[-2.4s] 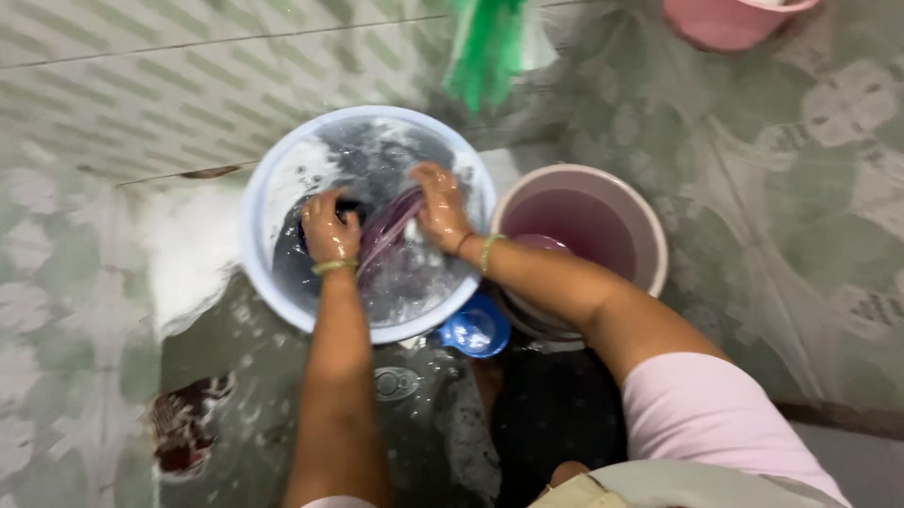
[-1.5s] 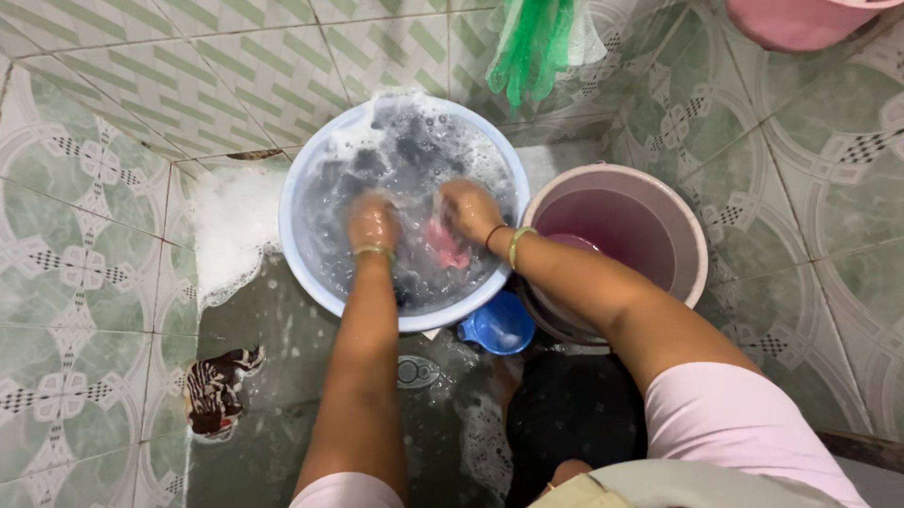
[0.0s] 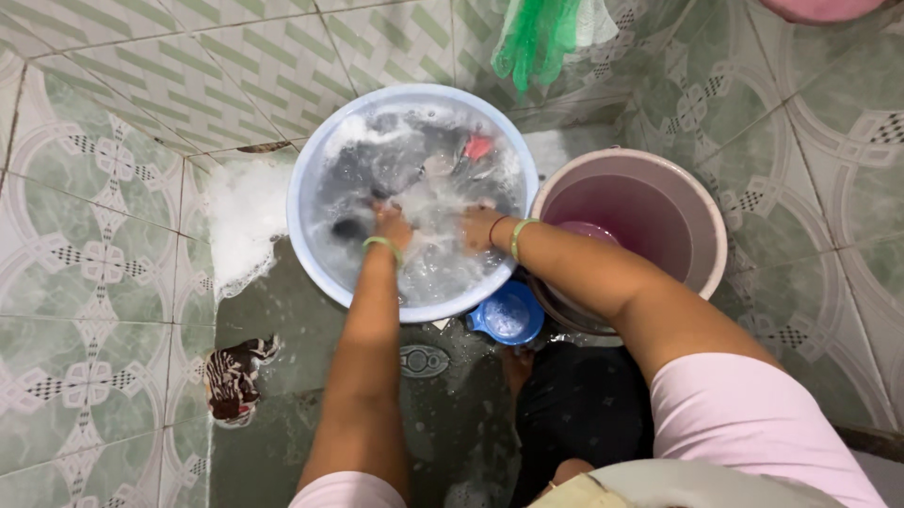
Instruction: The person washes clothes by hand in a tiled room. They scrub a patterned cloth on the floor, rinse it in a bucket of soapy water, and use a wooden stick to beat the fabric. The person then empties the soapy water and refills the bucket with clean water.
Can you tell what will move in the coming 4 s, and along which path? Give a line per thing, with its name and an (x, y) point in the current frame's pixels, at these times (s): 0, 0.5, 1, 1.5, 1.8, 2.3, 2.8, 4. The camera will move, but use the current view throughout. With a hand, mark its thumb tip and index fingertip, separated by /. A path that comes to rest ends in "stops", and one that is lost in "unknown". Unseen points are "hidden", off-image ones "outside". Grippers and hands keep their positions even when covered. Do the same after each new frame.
bundle of wet multicolored clothes: (421, 195) (421, 206) (415, 188) (425, 202) (425, 196) (429, 237) (416, 206) (416, 255)
left hand: (419, 235)/(412, 220) (403, 190)/(412, 182) (431, 237)/(421, 217) (397, 191)/(391, 168) (420, 214)/(390, 180) (424, 231)/(421, 204) (430, 243)/(426, 204) (440, 257)/(431, 222)
right hand: (464, 249)/(449, 225) (462, 186)/(450, 151) (467, 261)/(467, 256) (458, 189)/(442, 160) (449, 221)/(449, 188) (466, 220)/(466, 215) (463, 233)/(445, 209) (469, 250)/(476, 246)

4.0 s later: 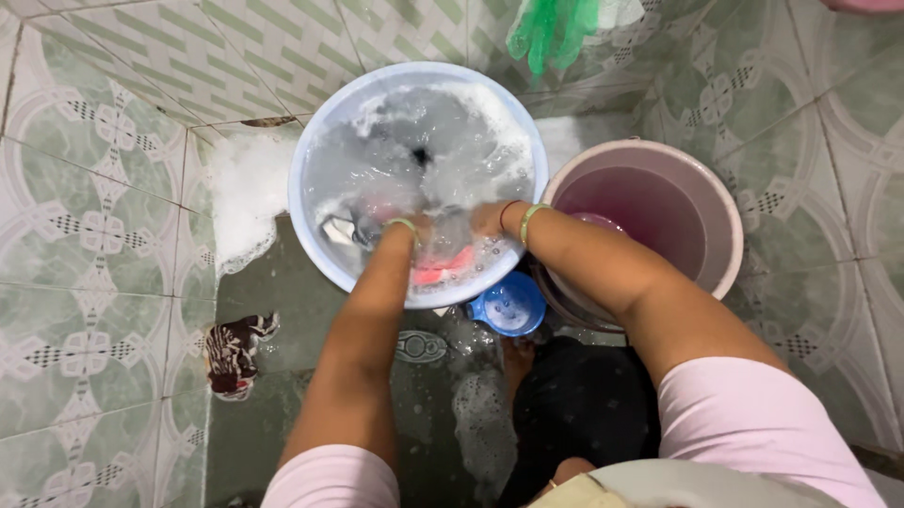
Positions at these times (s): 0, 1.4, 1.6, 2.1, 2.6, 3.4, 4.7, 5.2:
bundle of wet multicolored clothes: (417, 237) (205, 367) (265, 359) (254, 392) stops
dark navy garment bunched with a floral cloth: hidden hidden hidden hidden hidden outside (236, 341) (236, 341)
oval grey scrub brush: (418, 346) (418, 346) (418, 346) (418, 346) (418, 346) (418, 346) (420, 344) (442, 338)
white soap bar: (441, 312) (441, 312) (441, 312) (441, 312) (441, 312) (441, 312) (412, 350) (423, 345)
left hand: (443, 244)/(434, 207) (140, 371)/(119, 347) (234, 322)/(201, 297) (427, 213)/(416, 183) (430, 224)/(422, 213) outside (412, 372)/(413, 321) (428, 366)/(423, 317)
right hand: (472, 235)/(479, 232) (482, 217)/(477, 194) (484, 209)/(479, 190) (480, 219)/(477, 207) (485, 223)/(483, 219) (475, 232)/(469, 214) (478, 226)/(479, 214) (447, 230)/(444, 209)

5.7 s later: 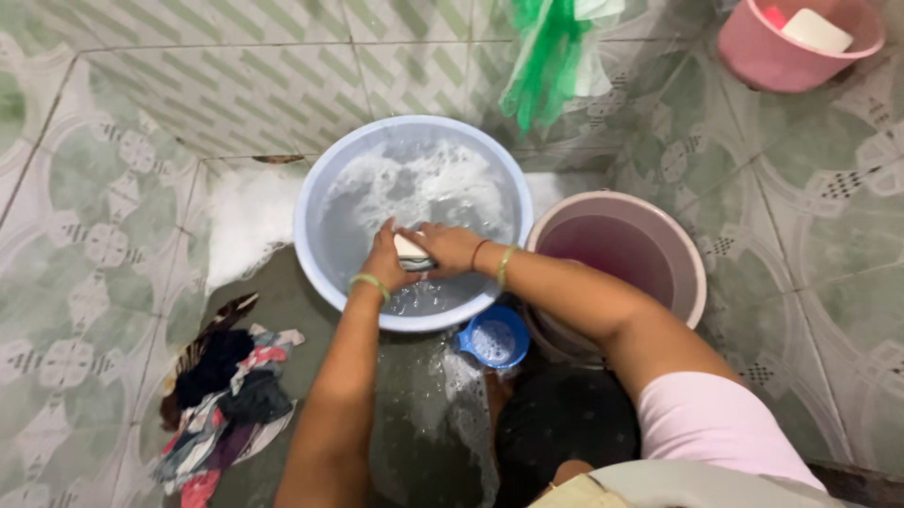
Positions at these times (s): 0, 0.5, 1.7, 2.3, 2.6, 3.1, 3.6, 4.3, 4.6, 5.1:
oval grey scrub brush: (415, 260) hidden hidden (423, 137) (481, 176) outside hidden hidden hidden hidden
white soap bar: (410, 247) hidden hidden hidden hidden outside outside hidden hidden hidden
left hand: (423, 279)/(393, 219) (412, 255)/(406, 240) (422, 248)/(406, 232) (400, 269)/(394, 271) (399, 266)/(392, 270) (397, 269)/(387, 275) (400, 269)/(391, 278) (399, 266)/(392, 273) (396, 269)/(391, 272) (405, 276)/(400, 277)
right hand: (430, 277)/(401, 228) (426, 265)/(422, 261) (442, 274)/(440, 250) (424, 142)/(412, 111) (477, 197)/(468, 163) outside outside (520, 214)/(509, 181) (440, 252)/(430, 259) (369, 501)/(304, 472)

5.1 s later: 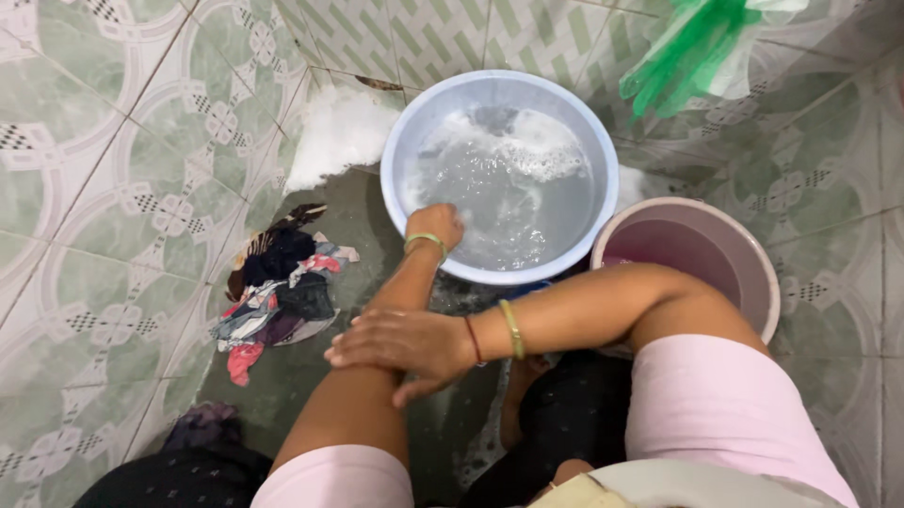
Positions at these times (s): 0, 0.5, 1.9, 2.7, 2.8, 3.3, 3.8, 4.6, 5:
light blue plastic basin: (500, 178) (500, 178) (482, 174) (456, 176) (453, 176) (450, 179) (454, 176) (428, 191) (428, 208)
bundle of wet multicolored clothes: (277, 313) (277, 313) (277, 313) (277, 313) (277, 313) (277, 313) (250, 309) (254, 381) (254, 381)
dark navy garment bunched with a floral cloth: (280, 258) (280, 258) (280, 258) (280, 258) (280, 258) (280, 258) (257, 260) (250, 339) (250, 339)
brown and cream patterned cloth: (263, 243) (263, 243) (263, 243) (263, 243) (263, 243) (263, 243) (245, 239) (226, 320) (226, 320)
left hand: (456, 221)/(450, 222) (455, 222)/(447, 223) (412, 250)/(415, 245) (387, 258)/(400, 256) (383, 260)/(397, 257) (325, 243)/(324, 235) (320, 285)/(298, 259) (340, 269)/(351, 264) (376, 273)/(346, 270)
right hand: (394, 400)/(342, 357) (468, 226)/(448, 199) (576, 137)/(592, 142) (550, 134)/(570, 135) (551, 141)/(569, 135) (549, 165)/(559, 139) (553, 169)/(565, 145) (521, 173)/(531, 146) (525, 174)/(535, 148)

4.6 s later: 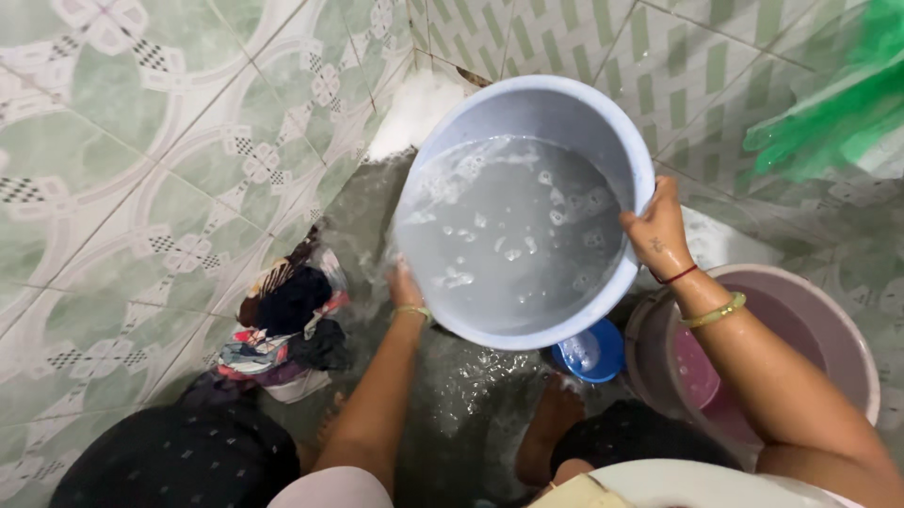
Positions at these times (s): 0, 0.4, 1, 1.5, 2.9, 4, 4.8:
light blue plastic basin: (525, 212) (530, 216) (533, 207) (519, 205) (490, 232) (476, 255) (556, 210)
left hand: (400, 261)/(409, 257) (433, 272)/(404, 263) (442, 273)/(415, 264) (441, 275)/(415, 266) (447, 348)/(422, 328) (456, 364)/(420, 311) (450, 357)/(420, 307)
right hand: (625, 212)/(644, 186) (627, 213)/(645, 188) (627, 202)/(644, 176) (610, 196)/(626, 167) (562, 205)/(565, 178) (520, 237)/(507, 197) (662, 217)/(675, 175)

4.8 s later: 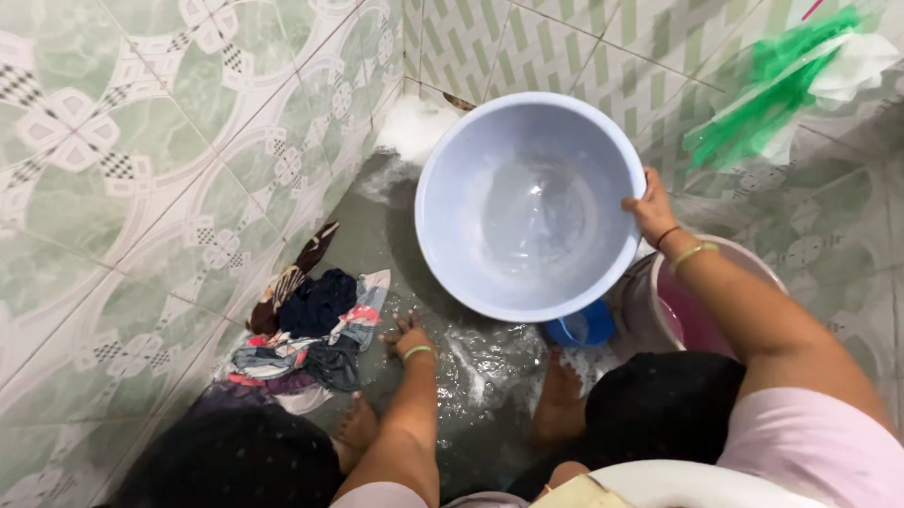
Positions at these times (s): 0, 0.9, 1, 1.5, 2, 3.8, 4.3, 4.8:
light blue plastic basin: (531, 207) (540, 197) (540, 195) (482, 227) (447, 225) (565, 189) stops
right hand: (622, 202)/(628, 168) (629, 187)/(636, 159) (623, 180)/(634, 149) (524, 227)/(495, 185) (459, 291)/(432, 273) unknown

